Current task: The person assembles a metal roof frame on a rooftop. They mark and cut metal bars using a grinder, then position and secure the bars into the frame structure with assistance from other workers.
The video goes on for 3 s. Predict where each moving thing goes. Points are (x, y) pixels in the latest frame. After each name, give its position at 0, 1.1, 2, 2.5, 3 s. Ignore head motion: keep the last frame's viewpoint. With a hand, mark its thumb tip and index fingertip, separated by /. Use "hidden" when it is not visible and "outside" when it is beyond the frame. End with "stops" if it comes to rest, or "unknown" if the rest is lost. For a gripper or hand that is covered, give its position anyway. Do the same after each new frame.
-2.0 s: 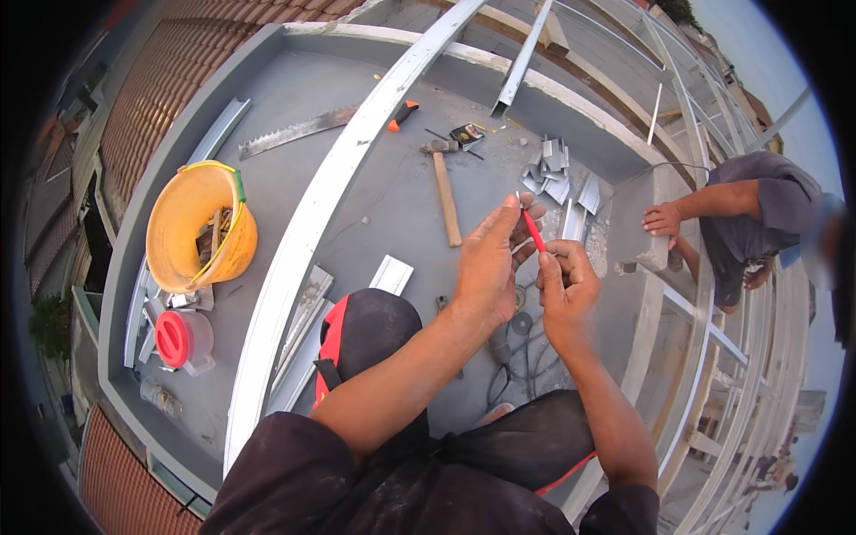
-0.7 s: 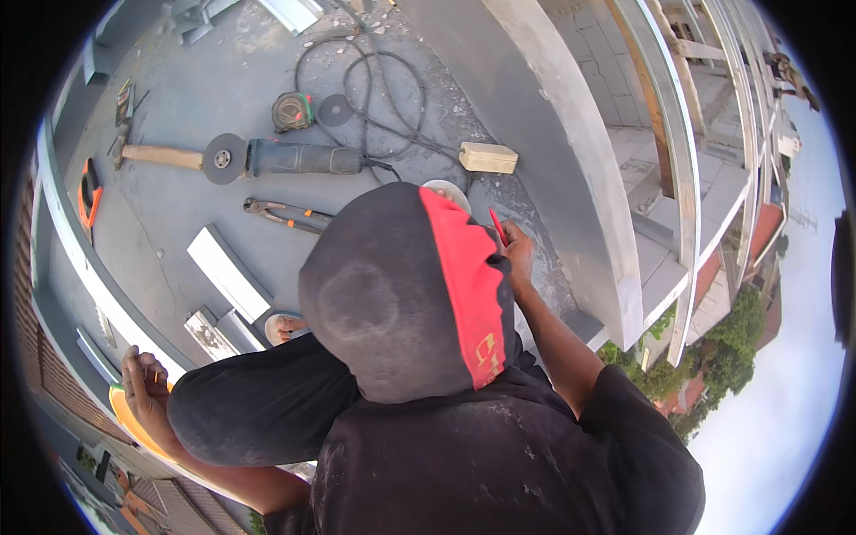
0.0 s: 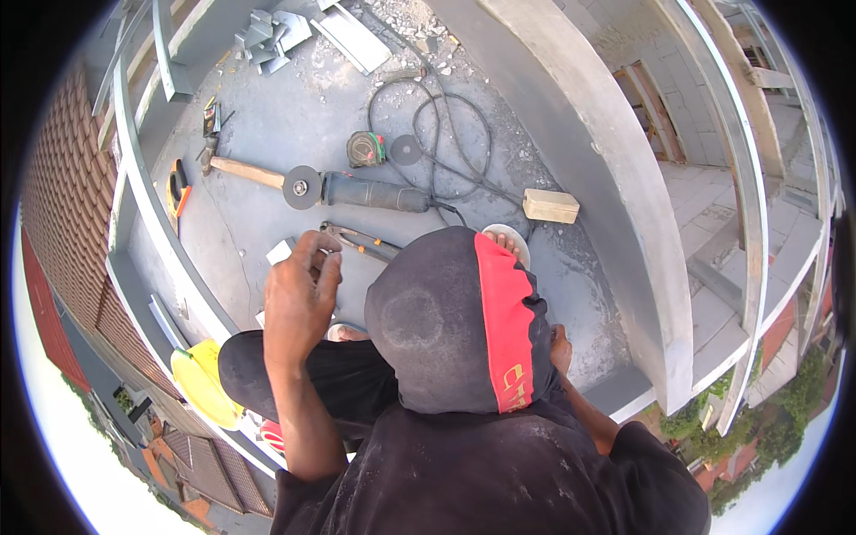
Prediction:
red marker pen with white ends: hidden (498, 169) (477, 184) (475, 183) (480, 177)
left hand: (336, 258)/(332, 253) (470, 186)/(468, 186) (443, 165)/(450, 165) (441, 162)/(446, 162) (450, 152)/(462, 160)
right hand: (541, 335)/(551, 329) (490, 185)/(486, 181) (481, 198)/(477, 173) (481, 197)/(479, 174) (485, 190)/(493, 184)

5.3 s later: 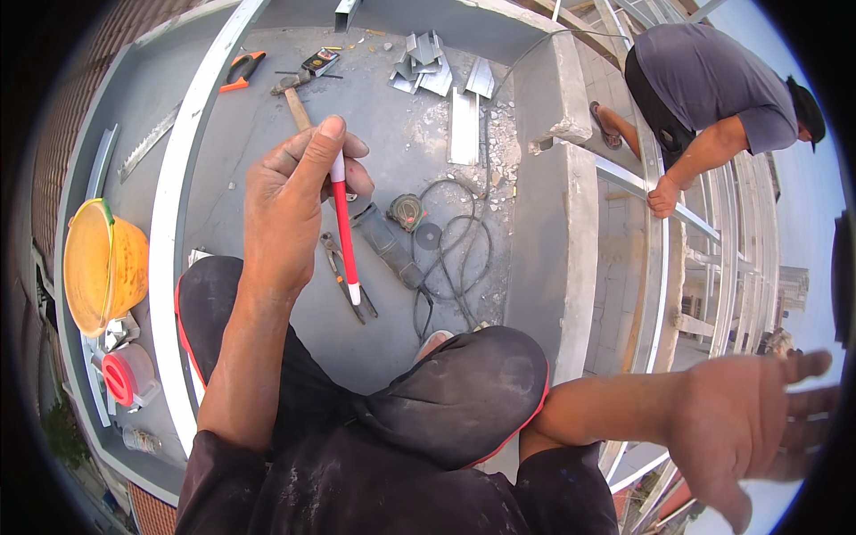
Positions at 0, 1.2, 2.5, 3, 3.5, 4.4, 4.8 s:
red marker pen with white ends: (344, 225) (319, 245) (270, 239) (288, 216) (234, 288) (203, 380) (235, 367)
left hand: (339, 120)/(362, 158) (312, 147)/(334, 175) (221, 135)/(267, 148) (240, 120)/(269, 127) (156, 175)/(197, 178) (79, 325)/(106, 315) (103, 302)/(132, 286)

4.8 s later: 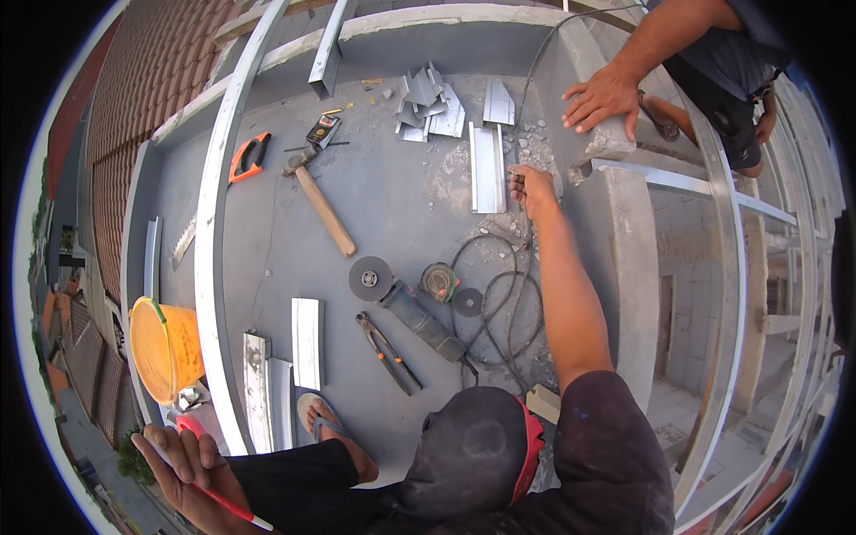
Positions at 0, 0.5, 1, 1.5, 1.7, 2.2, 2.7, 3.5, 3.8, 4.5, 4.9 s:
red marker pen with white ends: (222, 499) (309, 531) (234, 524) (556, 320) (543, 348) (558, 335) stops
cream extension socket with cord: (544, 403) (544, 403) (544, 403) (544, 403) (544, 403) (544, 403) (558, 413) (608, 405) (633, 439) (647, 478) (711, 519)
grey angle grinder: (408, 309) (408, 309) (408, 309) (408, 309) (408, 309) (408, 309) (408, 309) (408, 309) (414, 306) (400, 305) (387, 304)
left hand: (145, 444)/(158, 439) (233, 455)/(287, 479) (161, 481)/(189, 475) (171, 407)/(187, 335) (200, 385)/(204, 361) (173, 407)/(168, 367) (332, 403)/(322, 368) (455, 398)/(460, 356) (416, 369)/(441, 334) (453, 357)/(456, 352) (440, 368)/(437, 358)
right hand: (514, 168)/(508, 168) (287, 319)/(293, 318) (199, 380)/(221, 372) (528, 324)/(521, 316) (532, 355)/(529, 355) (509, 365)/(527, 350) (525, 392)/(534, 385) (606, 392)/(610, 402) (650, 418)/(646, 409) (701, 487)/(713, 466) unknown

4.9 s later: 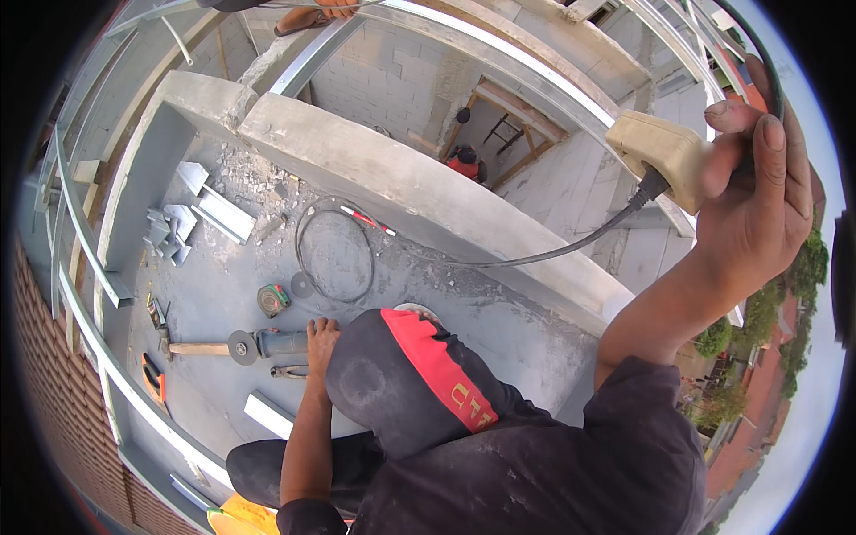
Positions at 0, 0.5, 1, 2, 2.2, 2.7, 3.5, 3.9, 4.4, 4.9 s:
cream extension socket with cord: (658, 156) (269, 251) (242, 289) (274, 281) (293, 222) (300, 229) (371, 259) stops
yellow plastic bucket: (245, 518) (245, 518) (245, 518) (245, 518) (245, 518) (245, 518) (245, 518) (245, 518) (255, 531) (228, 503)
grey angle grinder: (281, 344) (272, 351) (262, 360) stops
left hand: (348, 336)/(342, 332) (218, 250)/(274, 240) (212, 276)/(247, 256) (227, 321)/(241, 294) (219, 286)/(242, 275) (209, 288)/(250, 249) (188, 456)/(185, 444) outside/(292, 533) (275, 525)/(275, 522) (250, 511)/(252, 500)
right hand: (767, 124)/(743, 65) (231, 336)/(198, 307) (240, 276)/(234, 197) (262, 318)/(281, 326) (268, 292)/(290, 302) (378, 241)/(381, 206) (401, 270)/(401, 244) (291, 286)/(291, 266) (334, 348)/(329, 338) (273, 374)/(264, 362)

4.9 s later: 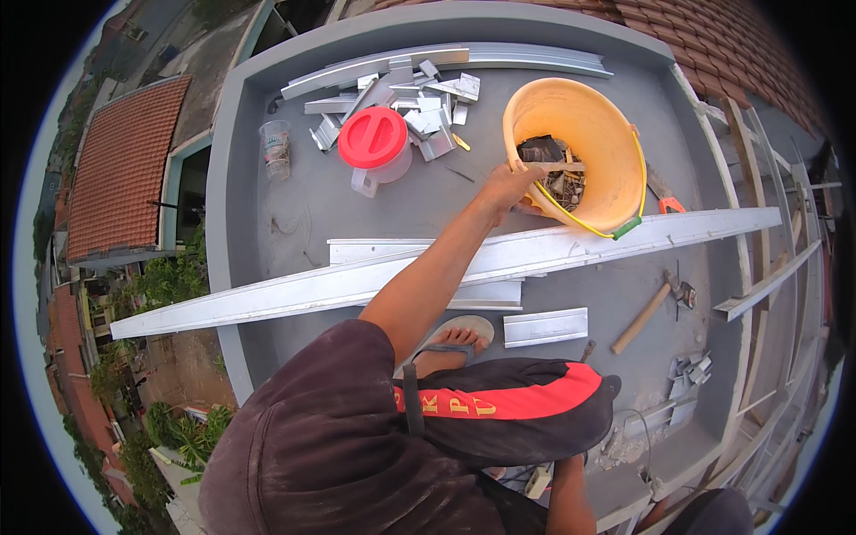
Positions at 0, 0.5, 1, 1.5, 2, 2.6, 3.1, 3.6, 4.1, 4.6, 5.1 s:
clear plastic jug with red lid: (374, 144) (381, 142) (375, 143) (521, 51) (581, 164) (573, 152) (579, 147) stops
hammer with wooden handle: (643, 316) (643, 316) (643, 316) (643, 316) (643, 316) (643, 316) (643, 316) (643, 316) (644, 301) (622, 231) (550, 177)
pincers with orange and black handles: hidden (596, 188) (592, 210) hidden hidden hidden hidden hidden hidden hidden hidden
green and black tape measure: (592, 416) (592, 416) (592, 416) (592, 416) (590, 415) (647, 411) (607, 180) hidden hidden hidden hidden
left hand: (545, 175)/(539, 175) (375, 152)/(347, 145) (361, 159)/(362, 174) (477, 61)/(475, 73) (573, 163)/(544, 164) (544, 131)/(529, 119) (532, 122)/(529, 94) (636, 310)/(621, 296) (638, 317)/(630, 298) (583, 281)/(578, 236) (520, 160)/(533, 148)
right hand: (577, 387)/(587, 382) (612, 200)/(624, 191) (656, 304)/(657, 301) (584, 363)/(586, 364) (578, 426)/(604, 410) (633, 414)/(656, 408) (597, 201)/(616, 171) (642, 357)/(642, 366) stops

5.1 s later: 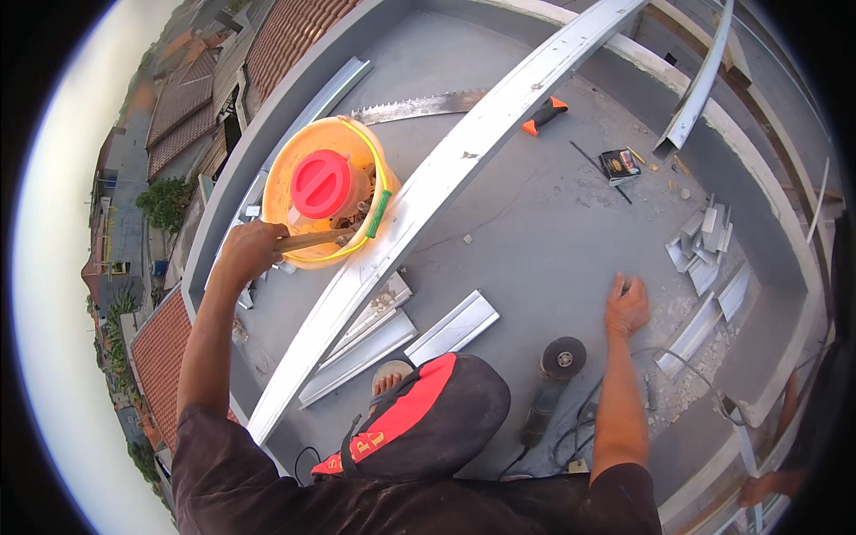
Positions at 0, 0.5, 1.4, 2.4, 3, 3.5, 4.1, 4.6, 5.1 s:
yellow plastic bucket: (329, 191) (329, 191) (329, 191) (329, 191) (333, 191) (307, 203) (319, 217) stops
hammer with wooden handle: (308, 241) (304, 223) stops
hand saw with orange handle: (457, 103) (457, 103) (459, 320) (264, 174) (194, 256) (272, 188) (320, 223) stops
short silver metal channel piece: (452, 329) (452, 329) (452, 329) (452, 329) (452, 329) (452, 329) (452, 329) (464, 314) (404, 345)
left hand: (273, 258)/(279, 237) (565, 156)/(556, 128) (462, 352)/(448, 343) (217, 242)/(224, 248) (160, 298)/(166, 302) (216, 210)/(222, 215) (240, 301)/(247, 289) (461, 342)/(447, 297) (400, 369)/(382, 334)
right hand: (622, 275)/(629, 288) (615, 274)/(623, 288) (619, 270)/(629, 284) (654, 298)/(666, 298) (350, 204)/(380, 186) (242, 183)/(268, 157) (656, 497)/(669, 480) (573, 497)/(582, 490) (613, 511)/(628, 505)

